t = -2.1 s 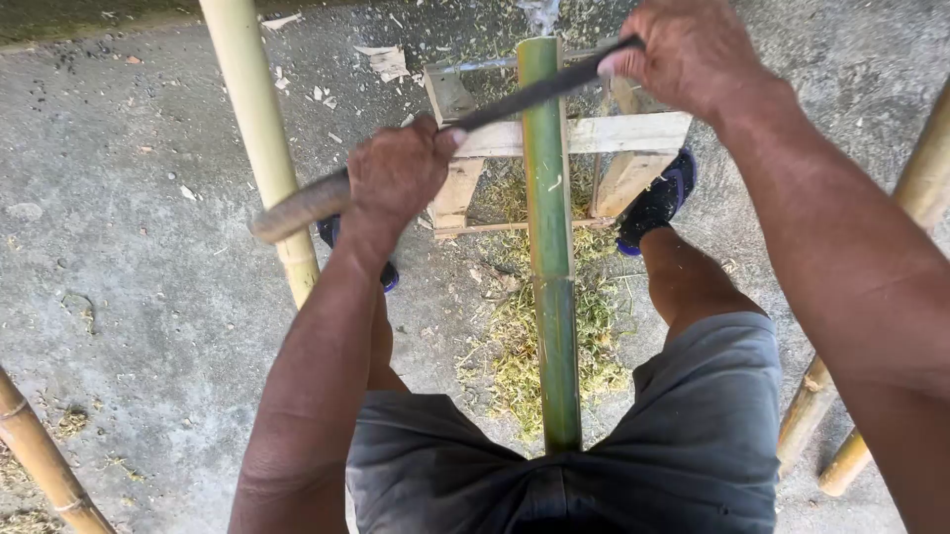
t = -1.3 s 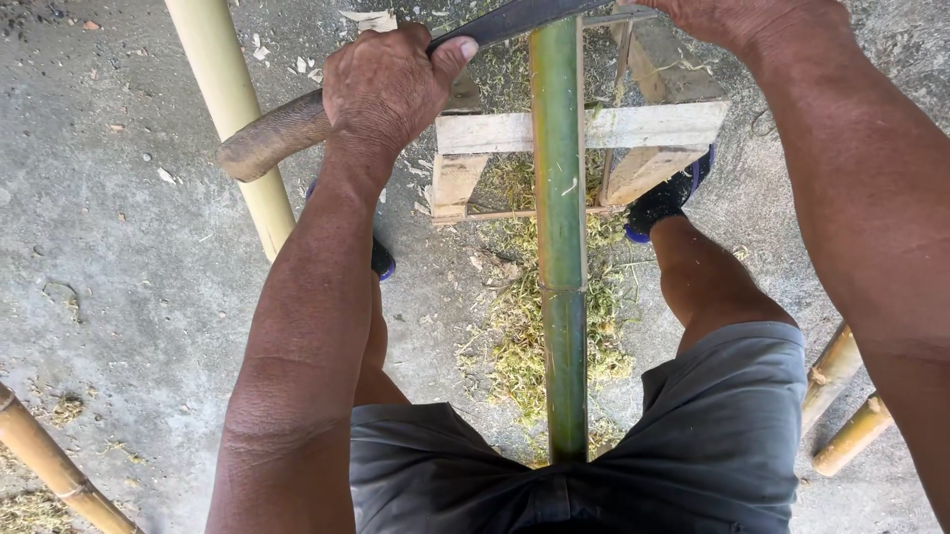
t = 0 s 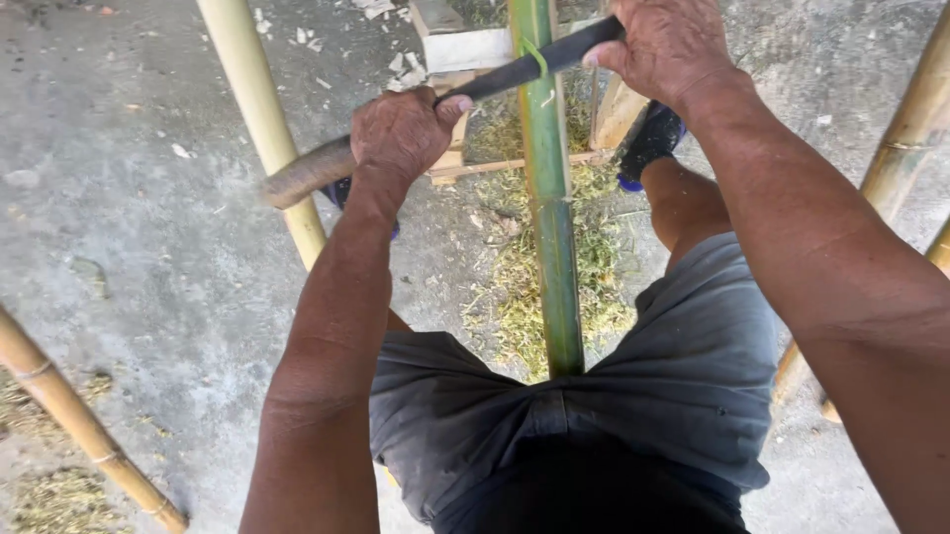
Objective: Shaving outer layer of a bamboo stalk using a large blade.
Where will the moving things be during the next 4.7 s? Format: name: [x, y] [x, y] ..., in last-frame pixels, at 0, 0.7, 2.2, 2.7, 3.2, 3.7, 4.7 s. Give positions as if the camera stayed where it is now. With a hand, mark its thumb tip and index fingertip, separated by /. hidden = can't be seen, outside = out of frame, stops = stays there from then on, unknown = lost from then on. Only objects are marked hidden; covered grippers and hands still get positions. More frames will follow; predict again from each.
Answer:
large wooden-handled machete: [469, 92] [479, 228] [462, 28] [472, 108] [476, 132] [482, 210] outside
left hand: [471, 108]/[436, 136] [479, 232]/[445, 243] [462, 36]/[424, 67] [472, 112]/[436, 138] [477, 144]/[443, 165] [485, 224]/[451, 238] outside/[407, 17]
right hand: [585, 69]/[618, 43] [587, 209]/[615, 184] [580, 1]/outside [585, 81]/[612, 51] [591, 111]/[621, 80] [595, 193]/[623, 165] outside

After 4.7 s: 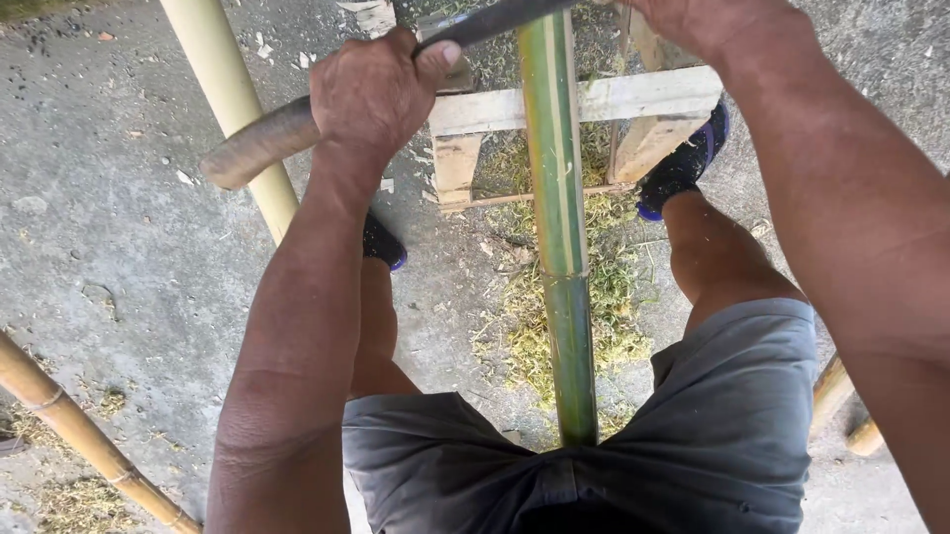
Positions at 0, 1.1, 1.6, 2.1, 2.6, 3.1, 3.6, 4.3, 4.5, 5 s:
large wooden-handled machete: [453, 36] [481, 227] [443, 30] [432, 24] [440, 55] [456, 164] [479, 272] [445, 36] [448, 25] [460, 99]
left hand: [456, 53]/[407, 75] [480, 244]/[442, 254] [443, 42]/[408, 60] [438, 33]/[403, 52] [438, 66]/[405, 81] [452, 178]/[423, 190] [474, 281]/[442, 287] [450, 51]/[409, 65] [451, 41]/[412, 53] [459, 112]/[425, 126]
right hand: outside/[642, 1] [605, 205]/[643, 183] outside outside [581, 11]/outside [579, 125]/[608, 90] [582, 248]/[618, 218] [579, 4]/[623, 4] [574, 9]/[618, 3] [598, 58]/[628, 19]

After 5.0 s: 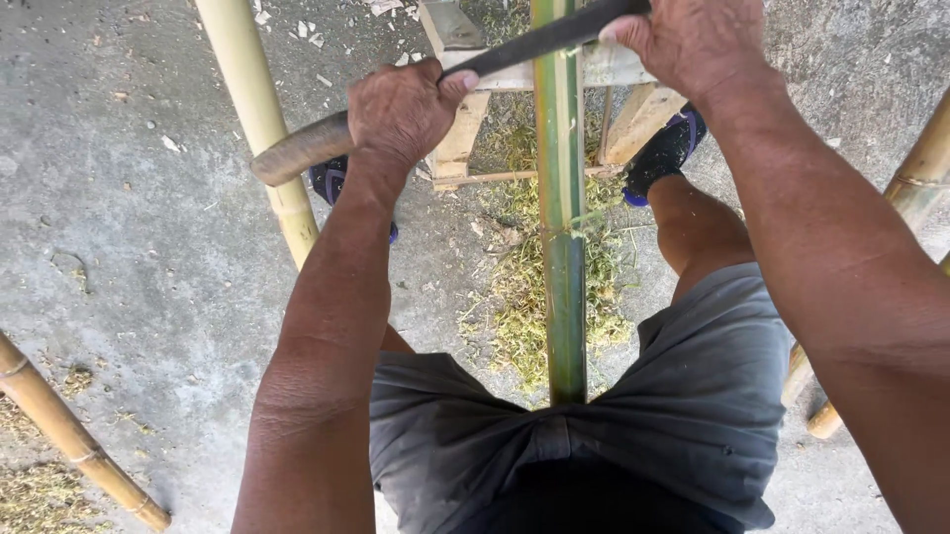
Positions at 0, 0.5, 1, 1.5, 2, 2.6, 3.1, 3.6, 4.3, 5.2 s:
large wooden-handled machete: [472, 68] [482, 182] [487, 242] [489, 11] [488, 25] [495, 155] [505, 238] [484, 123] [466, 14] [482, 166]
left hand: [472, 79]/[435, 95] [481, 196]/[447, 205] [489, 248]/[451, 253] [491, 18]/[442, 53] [495, 33]/[449, 68] [501, 168]/[461, 192] [512, 254]/[474, 267] [487, 134]/[439, 162] [474, 19]/[431, 39] [486, 175]/[451, 190]
right hand: [608, 35]/[637, 1] [595, 164]/[636, 135] [602, 227]/[630, 192] outside outside [600, 123]/[628, 68] [607, 208]/[633, 162] [598, 102]/[621, 49] outside [589, 138]/[615, 89]

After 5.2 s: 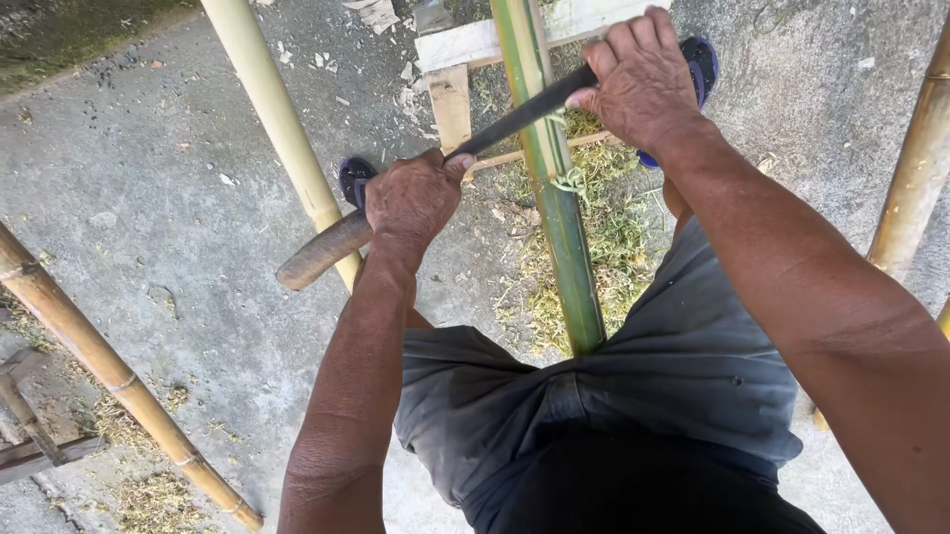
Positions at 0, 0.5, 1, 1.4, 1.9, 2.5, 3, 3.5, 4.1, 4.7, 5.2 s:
large wooden-handled machete: [468, 150] [485, 202] outside [457, 117] [470, 188] [472, 198] [412, 23] outside [443, 98] [473, 191] [446, 136]
left hand: [467, 157]/[441, 178] [482, 201]/[450, 220] [423, 3]/[392, 32] [456, 126]/[428, 154] [465, 185]/[438, 201] [473, 206]/[446, 222] [412, 33]/[382, 59] outside/[378, 20] [445, 105]/[423, 125] [476, 203]/[453, 221] [446, 139]/[416, 161]
right hand: [571, 104]/[589, 50] [588, 159]/[602, 107] outside [562, 67]/[577, 18] [573, 140]/[585, 87] [576, 149]/[582, 101] outside outside [550, 29]/outside [572, 135]/[583, 76] [562, 76]/[569, 19]

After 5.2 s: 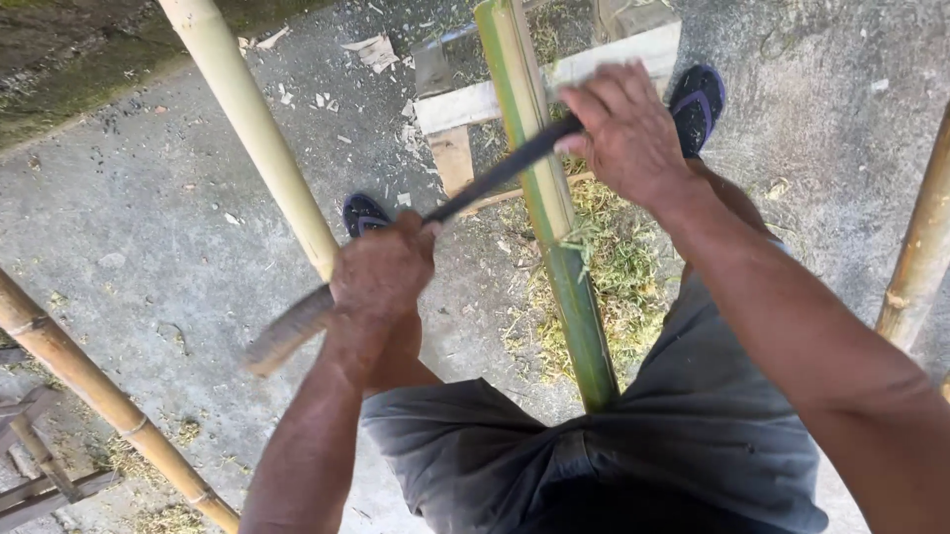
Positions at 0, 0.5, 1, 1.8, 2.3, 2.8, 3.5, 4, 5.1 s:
large wooden-handled machete: [436, 217] [384, 83] [420, 179] [462, 270] [393, 86] [393, 113] [437, 219] [470, 285] [392, 82]
left hand: [435, 227]/[406, 245] [387, 98]/[358, 111] [419, 196]/[396, 208] [459, 273]/[436, 279] [393, 103]/[359, 125] [397, 120]/[368, 144] [439, 233]/[416, 248] [468, 304]/[444, 308] [389, 98]/[360, 121]
right hand: [556, 146]/[562, 89] outside [540, 103]/[542, 37] [580, 207]/[584, 153] unknown

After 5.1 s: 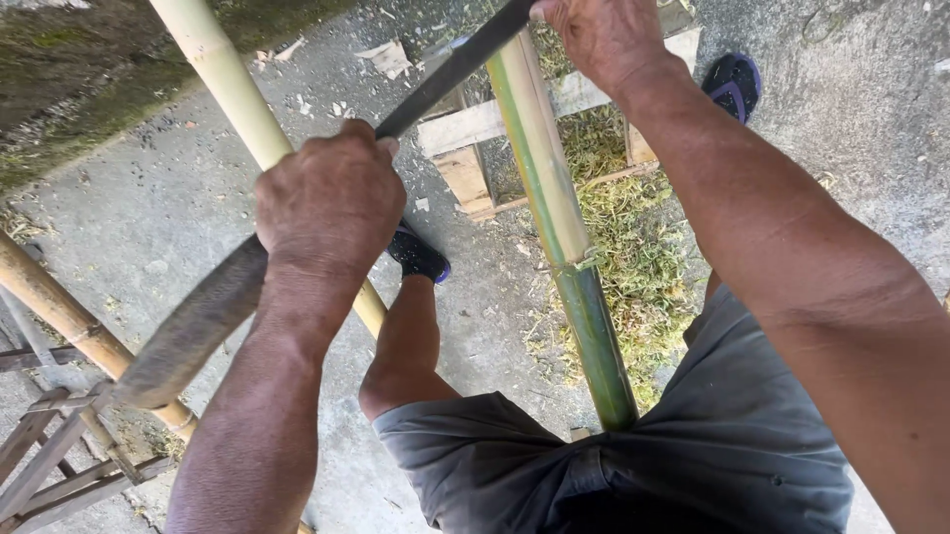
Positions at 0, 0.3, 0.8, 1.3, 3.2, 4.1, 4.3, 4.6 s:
large wooden-handled machete: [390, 129] [395, 160] [405, 160] [400, 129] [383, 149] [422, 257] [439, 300] [402, 175]
left hand: [386, 149]/[357, 170] [400, 184]/[373, 204] [396, 177]/[369, 193] [400, 150]/[372, 181] [385, 175]/[359, 187] [412, 272]/[397, 284] [437, 310]/[414, 314] [399, 194]/[379, 207]

